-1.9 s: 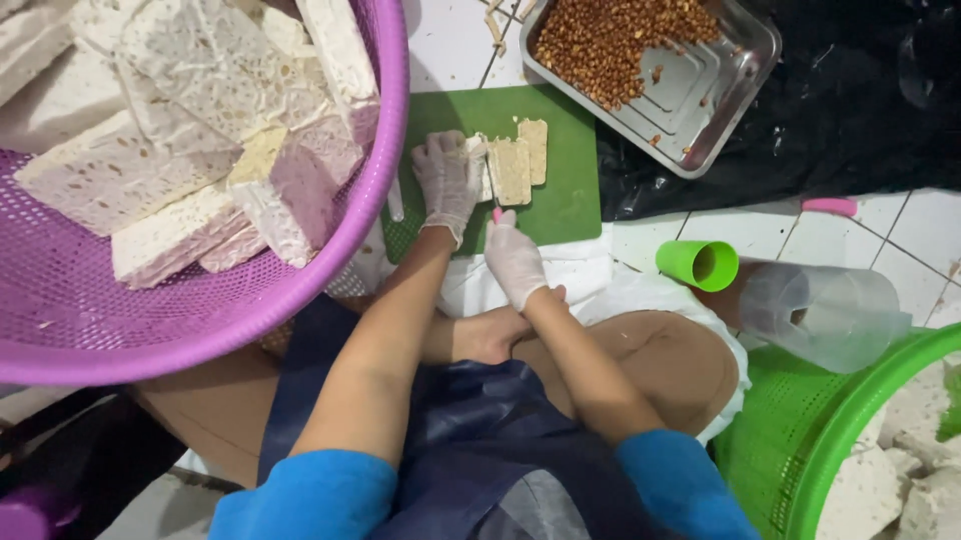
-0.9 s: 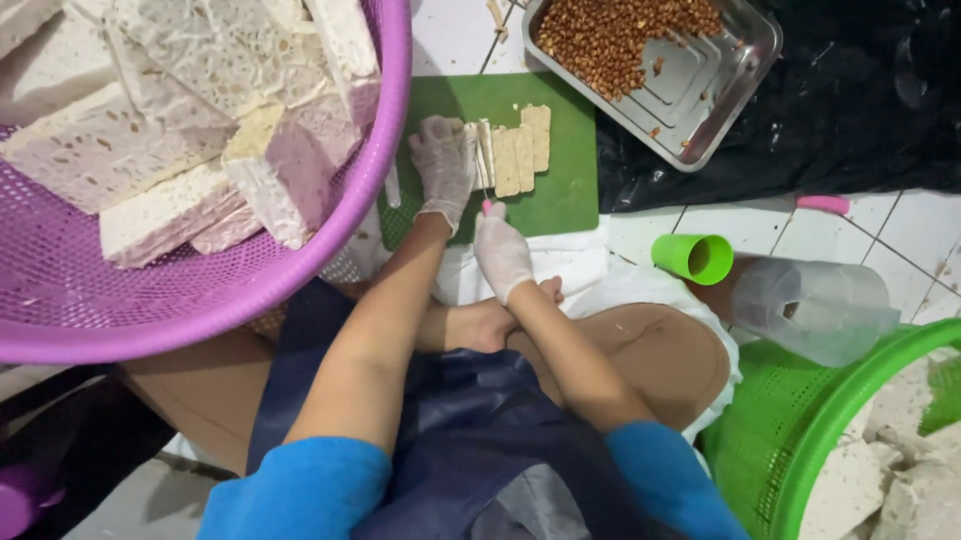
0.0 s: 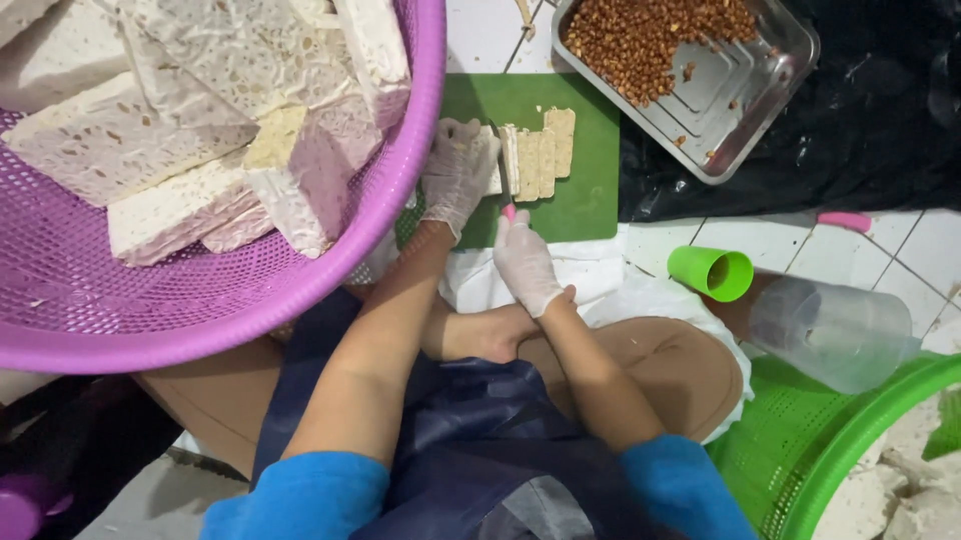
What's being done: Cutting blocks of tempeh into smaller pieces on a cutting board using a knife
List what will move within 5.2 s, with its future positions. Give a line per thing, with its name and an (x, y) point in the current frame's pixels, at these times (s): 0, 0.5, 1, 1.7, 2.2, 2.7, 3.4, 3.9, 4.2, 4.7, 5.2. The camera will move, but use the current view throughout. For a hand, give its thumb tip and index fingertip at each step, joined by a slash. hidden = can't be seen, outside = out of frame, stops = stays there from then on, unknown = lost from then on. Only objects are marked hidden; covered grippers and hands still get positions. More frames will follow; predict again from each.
knife with pink handle: (505, 186) (505, 196) (501, 192) (501, 192) (492, 195) (499, 191) (497, 197) (494, 192) (497, 195) stops
small white tempeh block: (478, 160) (478, 158) (475, 157) (476, 162) (469, 163) (470, 161) (467, 160) (464, 159) (465, 158) (461, 166) (458, 162)
left hand: (482, 153)/(472, 142) (486, 136)/(466, 129) (490, 141)/(465, 132) (484, 140)/(472, 131) (481, 140)/(471, 133) (485, 143)/(468, 131) (475, 137)/(469, 131) (488, 143)/(468, 131) (472, 135)/(465, 134) (472, 147)/(466, 142) (475, 139)/(463, 139)
right hand: (500, 221)/(516, 223) (501, 226)/(520, 229) (495, 217)/(510, 219) (491, 225)/(502, 223) (485, 229)/(500, 224) (495, 225)/(511, 227) (489, 231)/(510, 229) (483, 229)/(499, 222) (493, 229)/(513, 227) (485, 227)/(501, 224) (491, 240)/(509, 241)

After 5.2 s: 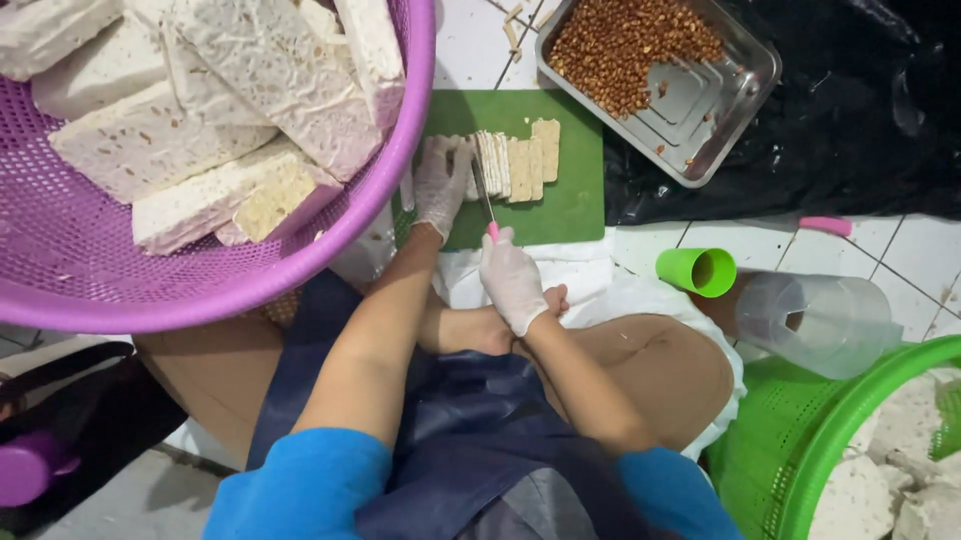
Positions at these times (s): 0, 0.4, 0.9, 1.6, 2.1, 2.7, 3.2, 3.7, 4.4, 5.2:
knife with pink handle: (486, 202) (480, 204) (478, 204) (481, 202) (479, 202) (479, 200) (477, 201) (482, 188) (588, 177) (602, 171)
small white tempeh block: (455, 170) (454, 171) (453, 174) (449, 171) (446, 169) (448, 170) (447, 168) (448, 165) (451, 147) (437, 123)
bunch of thin tempeh slices: (518, 164) (518, 164) (518, 164) (518, 164) (518, 164) (518, 164) (518, 164) (518, 164) (518, 164) (534, 151)
left hand: (470, 148)/(459, 149) (461, 147)/(455, 150) (478, 161)/(460, 155) (482, 160)/(462, 159) (476, 153)/(456, 148) (456, 148)/(449, 157) (460, 148)/(455, 161) (457, 144)/(452, 154) (504, 154)/(458, 112) (565, 170)/(489, 139)
right hand: (486, 239)/(503, 241) (479, 233)/(495, 231) (476, 225)/(486, 227) (477, 226)/(492, 229) (476, 227)/(490, 231) (478, 228)/(493, 232) (474, 226)/(492, 221) (480, 216)/(496, 214) (581, 209)/(588, 219) (592, 200)/(598, 212)

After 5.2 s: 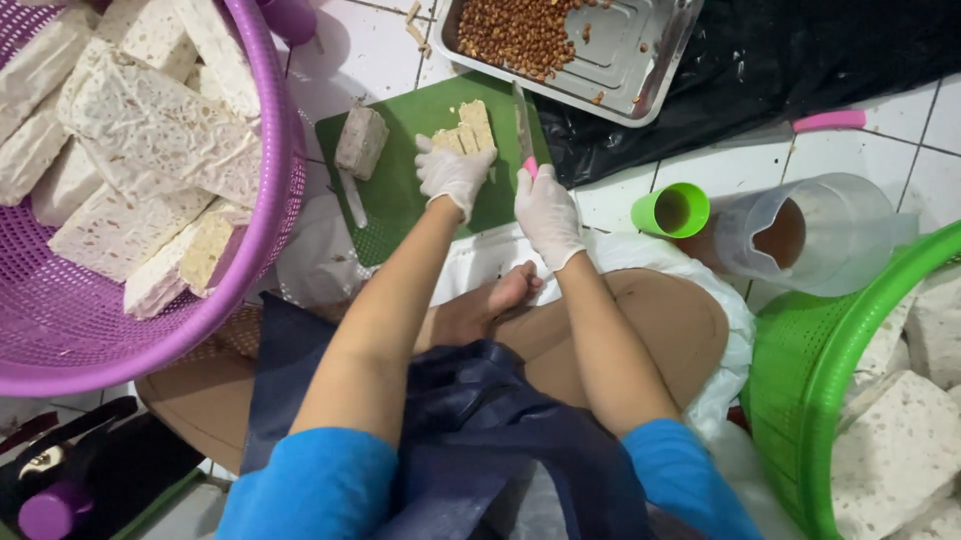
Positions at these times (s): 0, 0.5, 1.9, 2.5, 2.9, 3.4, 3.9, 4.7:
knife with pink handle: (526, 139) (523, 144) (482, 167) (484, 167) (494, 149) (481, 168) (479, 169) (473, 174)
left hand: (498, 149)/(419, 140) (481, 160)/(447, 154) (470, 169)/(452, 135) (440, 165)/(436, 130) (448, 142)/(431, 124) (456, 147)/(446, 143) (453, 143)/(447, 144) (446, 143)/(435, 148)
right hand: (522, 171)/(537, 181) (521, 172)/(539, 181) (485, 202)/(502, 190) (488, 203)/(503, 193) (495, 188)/(510, 180) (484, 199)/(499, 199) (483, 206)/(503, 201) (477, 208)/(497, 200)

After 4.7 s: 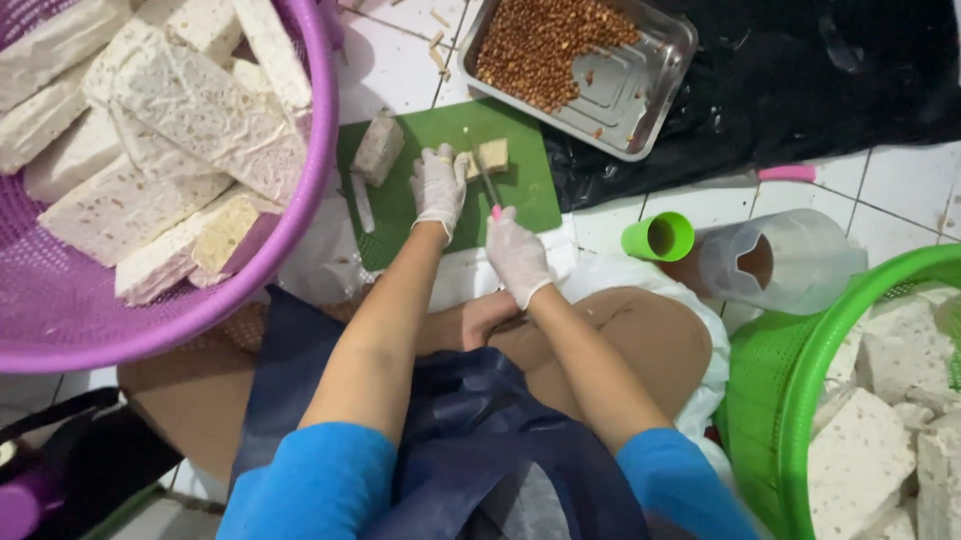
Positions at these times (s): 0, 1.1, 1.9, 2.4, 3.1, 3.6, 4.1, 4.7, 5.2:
knife with pink handle: (490, 189) (479, 195) (475, 195) (476, 198) (466, 210) (467, 209) (465, 216) (552, 168) (512, 171)
left hand: (465, 158)/(453, 163) (457, 159)/(444, 164) (441, 157)/(429, 162) (441, 164)/(430, 167) (443, 166)/(430, 168) (442, 164)/(435, 172) (444, 168)/(430, 164) (443, 166)/(405, 160) (452, 176)/(441, 160)
right hand: (491, 220)/(509, 216) (483, 230)/(503, 224) (477, 225)/(495, 224) (478, 230)/(495, 229) (470, 235)/(489, 229) (468, 237)/(488, 231) (467, 242)/(486, 237) (558, 190)/(567, 189) (519, 196)/(532, 190)

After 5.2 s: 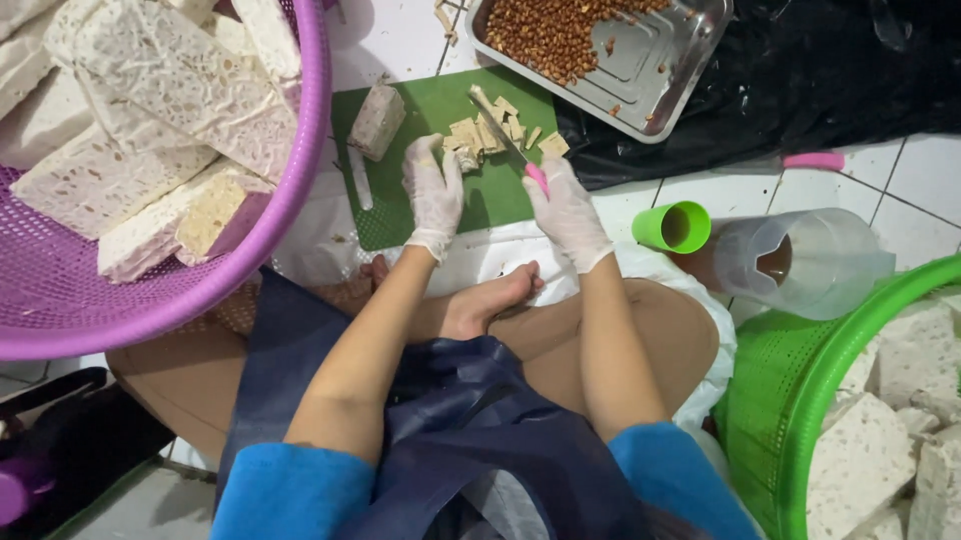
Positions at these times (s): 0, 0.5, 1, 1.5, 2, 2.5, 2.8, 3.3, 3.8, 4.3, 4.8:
knife with pink handle: (515, 152) (542, 189) (552, 193) (554, 189) (585, 173) (467, 213) (475, 180) (469, 181) (467, 182) (461, 192) (457, 193)
small white tempeh block: (375, 121) (375, 121) (375, 121) (375, 121) (375, 121) (375, 117) (387, 120) (423, 159) (419, 165) (422, 160) (419, 157)
left hand: (451, 153)/(439, 135) (484, 166)/(496, 160) (515, 173)/(500, 169) (518, 172)/(499, 161) (449, 107)/(432, 85) (399, 152)/(339, 78) (376, 144)/(377, 115) (416, 180)/(419, 151) (448, 174)/(412, 114) (438, 150)/(426, 151) (434, 153)/(424, 152)
right hand: (521, 179)/(535, 173) (558, 214)/(578, 204) (572, 217)/(588, 209) (573, 215)/(588, 205) (589, 197)/(612, 204) (490, 233)/(497, 238) (491, 210)/(497, 207) (474, 213)/(486, 210) (470, 213)/(484, 212) (465, 224)/(478, 215) (463, 224)/(481, 214)

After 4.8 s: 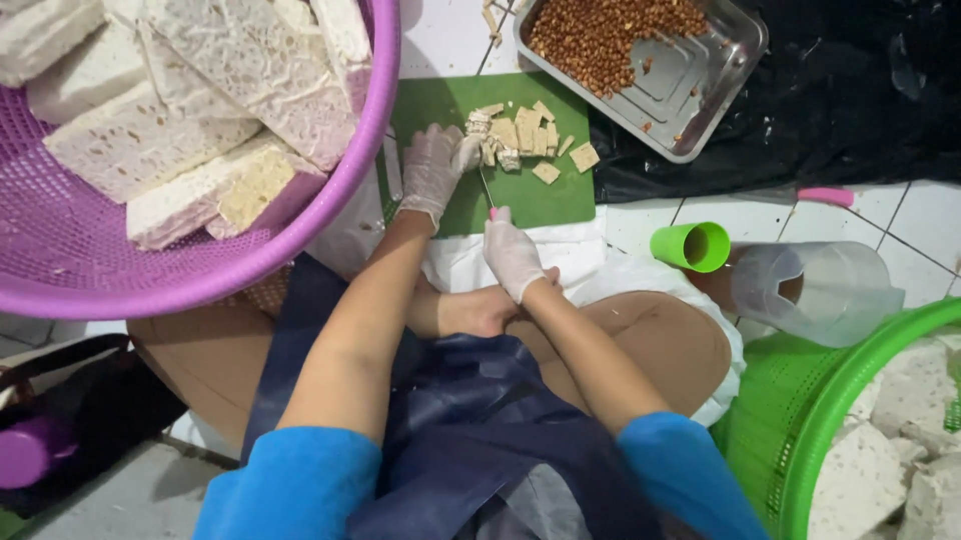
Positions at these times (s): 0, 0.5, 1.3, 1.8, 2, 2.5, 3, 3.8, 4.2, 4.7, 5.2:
left hand: (467, 151)/(457, 149) (469, 146)/(456, 149) (458, 140)/(434, 145) (464, 143)/(440, 159) (464, 145)/(440, 157) (461, 142)/(439, 155) (461, 140)/(445, 153) (451, 139)/(435, 151) (453, 143)/(435, 154) (457, 147)/(440, 156) (437, 141)/(429, 152)

